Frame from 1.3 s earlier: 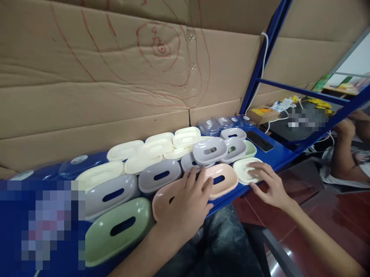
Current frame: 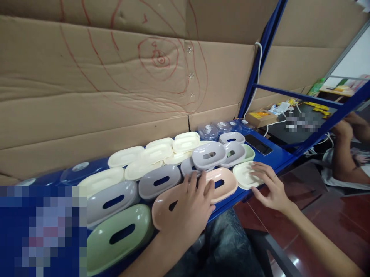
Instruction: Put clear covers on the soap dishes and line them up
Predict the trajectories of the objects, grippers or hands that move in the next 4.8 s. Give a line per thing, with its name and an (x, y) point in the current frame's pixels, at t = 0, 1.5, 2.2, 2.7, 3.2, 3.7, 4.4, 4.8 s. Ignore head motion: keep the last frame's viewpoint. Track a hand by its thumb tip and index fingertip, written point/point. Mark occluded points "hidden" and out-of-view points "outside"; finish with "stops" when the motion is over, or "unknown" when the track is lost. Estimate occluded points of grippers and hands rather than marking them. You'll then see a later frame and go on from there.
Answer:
left hand: (209, 202)/(212, 182) (188, 233)/(183, 201) (182, 233)/(172, 203) (181, 232)/(173, 211) (178, 230)/(171, 210) (180, 228)/(168, 209) (180, 229)/(170, 209) (176, 241)/(167, 218)
right hand: (252, 186)/(250, 176) (250, 186)/(251, 174) (251, 186)/(252, 174) (256, 183)/(257, 173) (271, 179)/(268, 171) (257, 180)/(255, 170) (257, 182)/(257, 168) (255, 186)/(254, 172)

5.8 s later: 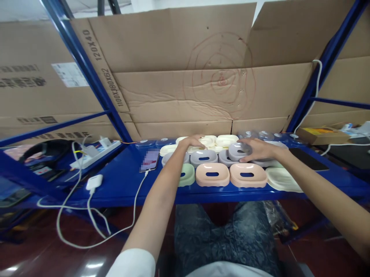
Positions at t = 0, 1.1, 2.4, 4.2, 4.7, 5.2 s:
gray slotted soap dish: (240, 151) (221, 141) (222, 142) (223, 155) (221, 168) (220, 178)
cream soap dish base: (203, 142) (212, 149) hidden hidden hidden hidden
left hand: (206, 145)/(206, 140) (222, 157)/(214, 123) unknown
right hand: (239, 162)/(235, 143) (219, 155)/(219, 133) (218, 157)/(219, 131) (222, 180)/(219, 138) (218, 197)/(216, 151) (218, 207)/(213, 155)

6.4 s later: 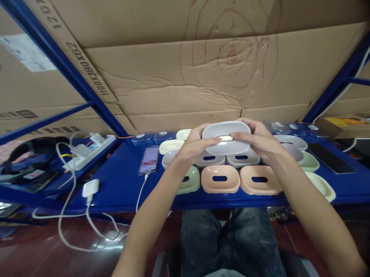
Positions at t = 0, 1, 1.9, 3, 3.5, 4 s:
gray slotted soap dish: (226, 138) (221, 137) (223, 137) (213, 132) (214, 134) (216, 136)
cream soap dish base: (225, 139) (221, 137) (223, 137) (213, 133) (214, 134) (216, 136)
clear cover with sticker: hidden hidden (267, 121) (257, 125) (256, 127) (257, 118)
left hand: (225, 140)/(221, 130) (221, 139)/(217, 128) (218, 136)/(218, 130) (202, 124)/(207, 124) (201, 123)/(212, 122) (202, 124)/(213, 125)
right hand: (228, 137)/(232, 129) (222, 132)/(224, 129) (302, 199)/(298, 188) (251, 127)/(257, 120) (246, 129)/(259, 124) (253, 112)/(263, 112)

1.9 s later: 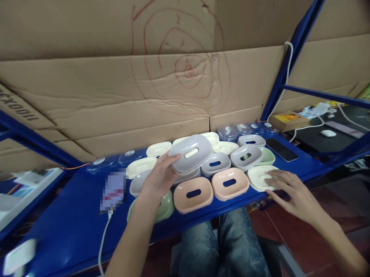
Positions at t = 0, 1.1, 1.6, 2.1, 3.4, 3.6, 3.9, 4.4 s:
gray slotted soap dish: (191, 153) (181, 148) (182, 150) (184, 152) (187, 161) (187, 161) (186, 161) (190, 158)
cream soap dish base: (191, 153) (181, 149) (182, 150) (184, 152) (186, 161) (186, 161) hidden hidden
clear cover with sticker: (227, 132) (224, 132) (224, 133) (221, 127) (162, 166) (162, 166) (164, 165) (166, 166)
left hand: (185, 154)/(186, 146) (168, 142)/(175, 139) (166, 142)/(179, 138) (168, 143)/(180, 141) (178, 148)/(185, 148) (179, 149)/(186, 148) (180, 154)/(184, 151) (187, 167)/(182, 145)
right hand: (270, 191)/(265, 183) (221, 132)/(226, 125) (218, 134)/(228, 127) (219, 120)/(229, 118) (192, 172)/(178, 149) (192, 173)/(178, 149) (191, 168)/(183, 142) (195, 154)/(199, 142)

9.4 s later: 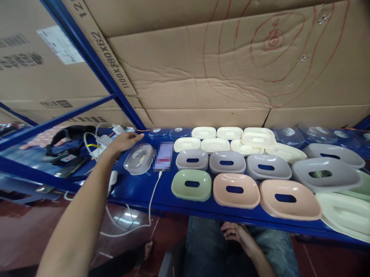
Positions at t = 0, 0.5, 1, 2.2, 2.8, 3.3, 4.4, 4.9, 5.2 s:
gray slotted soap dish: (325, 175) (325, 175) (325, 175) (325, 175) (325, 175) (339, 166) (272, 140) (260, 149) (260, 147)
cream soap dish base: (258, 137) (258, 137) (258, 137) (258, 137) (261, 136) (266, 133) (250, 152) (260, 149) (258, 147)
right hand: (229, 223)/(224, 227) (229, 221)/(225, 224) (229, 220)/(224, 224) outside (320, 187)/(324, 155) (327, 179)/(351, 148) (263, 158)/(285, 130) (248, 169)/(275, 132) (273, 152)/(276, 133)

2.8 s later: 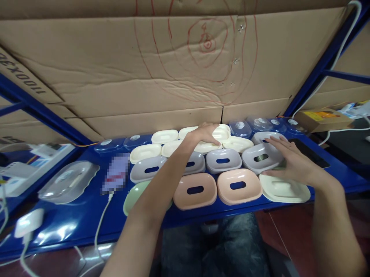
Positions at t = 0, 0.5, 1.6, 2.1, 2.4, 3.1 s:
gray slotted soap dish: (262, 157) (271, 149) (212, 139) (201, 149) (202, 147) (192, 139)
cream soap dish base: (220, 132) (222, 129) (193, 154) (203, 149) (202, 147) (193, 139)
left hand: (219, 146)/(220, 126) (222, 140)/(221, 119) (194, 140)/(201, 129) (195, 140)/(199, 136) (196, 147)/(195, 133) (182, 133)/(186, 125)
right hand: (264, 169)/(264, 141) (265, 161)/(277, 133) (206, 157)/(226, 127) (198, 170)/(216, 130) (214, 150)/(218, 130) (275, 179)/(267, 162)

